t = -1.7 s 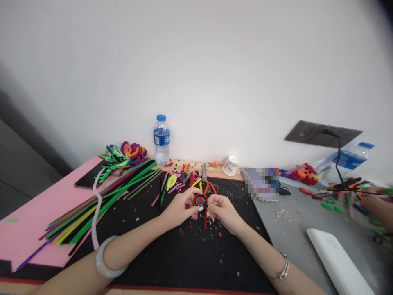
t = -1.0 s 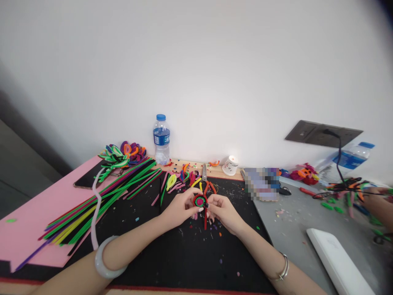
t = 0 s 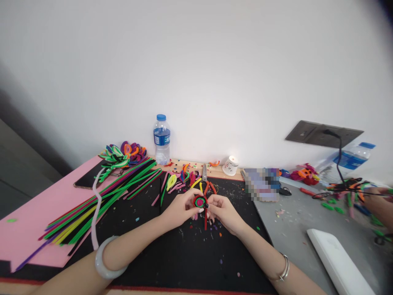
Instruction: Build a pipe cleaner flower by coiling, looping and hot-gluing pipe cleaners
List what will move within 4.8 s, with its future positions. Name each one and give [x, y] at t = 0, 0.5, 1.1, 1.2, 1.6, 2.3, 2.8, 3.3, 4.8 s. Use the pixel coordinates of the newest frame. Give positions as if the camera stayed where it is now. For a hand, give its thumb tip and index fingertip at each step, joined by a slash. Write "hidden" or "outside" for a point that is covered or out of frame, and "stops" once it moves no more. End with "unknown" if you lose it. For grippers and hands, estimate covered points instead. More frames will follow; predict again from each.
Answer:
right hand: [205, 205]/[208, 208] [205, 206]/[208, 209] [205, 205]/[208, 208] [205, 205]/[208, 208] [205, 206]/[208, 208] [205, 205]/[208, 208] [205, 206]/[208, 209] [205, 205]/[208, 208] [209, 201]/[210, 200]

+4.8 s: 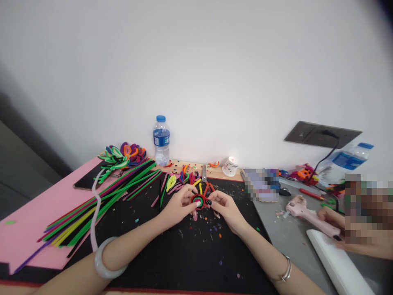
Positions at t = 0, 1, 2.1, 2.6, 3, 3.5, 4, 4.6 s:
pink hot glue gun: [304, 211] [304, 211] hidden [299, 209] [299, 207] [282, 179] [236, 198] [230, 200]
right hand: [209, 202]/[210, 201] [217, 193]/[216, 196] unknown

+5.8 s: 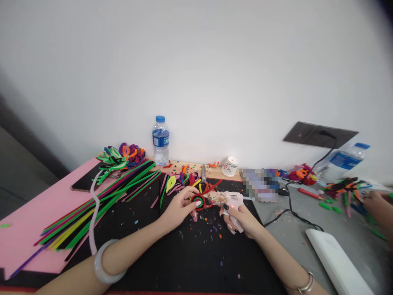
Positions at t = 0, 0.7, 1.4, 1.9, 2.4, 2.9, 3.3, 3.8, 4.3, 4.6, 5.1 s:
red and green pipe cleaner coil: [198, 202] [197, 201] [197, 199] [196, 198] [195, 197] [197, 201] [197, 200] [195, 198] [196, 200] [194, 196] [191, 192]
pink hot glue gun: [231, 201] [230, 201] [231, 201] [230, 202] [230, 202] [231, 201] [231, 201] [230, 202] [230, 201] [236, 197] [251, 183]
left hand: [200, 202]/[198, 195] [199, 201]/[197, 193] [199, 199]/[196, 192] [198, 198]/[195, 191] [198, 197]/[194, 191] [200, 201]/[197, 193] [199, 200]/[197, 193] [198, 198]/[195, 191] [198, 200]/[196, 192] [196, 196]/[194, 189] [193, 192]/[191, 185]
right hand: [226, 205]/[223, 214] [226, 206]/[222, 214] [226, 206]/[223, 214] [225, 206]/[222, 215] [225, 207]/[223, 215] [226, 205]/[223, 214] [226, 206]/[223, 214] [225, 207]/[223, 215] [225, 206]/[222, 213] [230, 202]/[225, 205] [249, 191]/[248, 185]

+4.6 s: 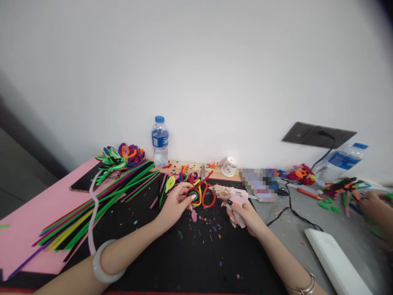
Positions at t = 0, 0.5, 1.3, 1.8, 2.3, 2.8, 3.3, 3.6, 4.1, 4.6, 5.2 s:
red and green pipe cleaner coil: [193, 196] [191, 193] [192, 194] [197, 200] [200, 208] [199, 206] [198, 205] [198, 205] [198, 203] stops
pink hot glue gun: [235, 197] [250, 183] [289, 193] [283, 193] [289, 199] stops
left hand: [196, 196]/[193, 189] [193, 192]/[190, 186] [194, 193]/[191, 187] [199, 201]/[197, 194] [202, 209]/[203, 202] [201, 207]/[201, 200] [200, 206]/[200, 199] [200, 205]/[200, 198] [199, 203]/[198, 197] stops
right hand: [230, 202]/[225, 205] [248, 191]/[247, 185] [288, 200]/[294, 199] [279, 194]/[290, 187] [230, 201]/[224, 186] [223, 203]/[215, 198] [224, 204]/[214, 199] [223, 204]/[214, 200] [221, 206]/[213, 202] [220, 207]/[211, 204] [219, 208]/[209, 205]

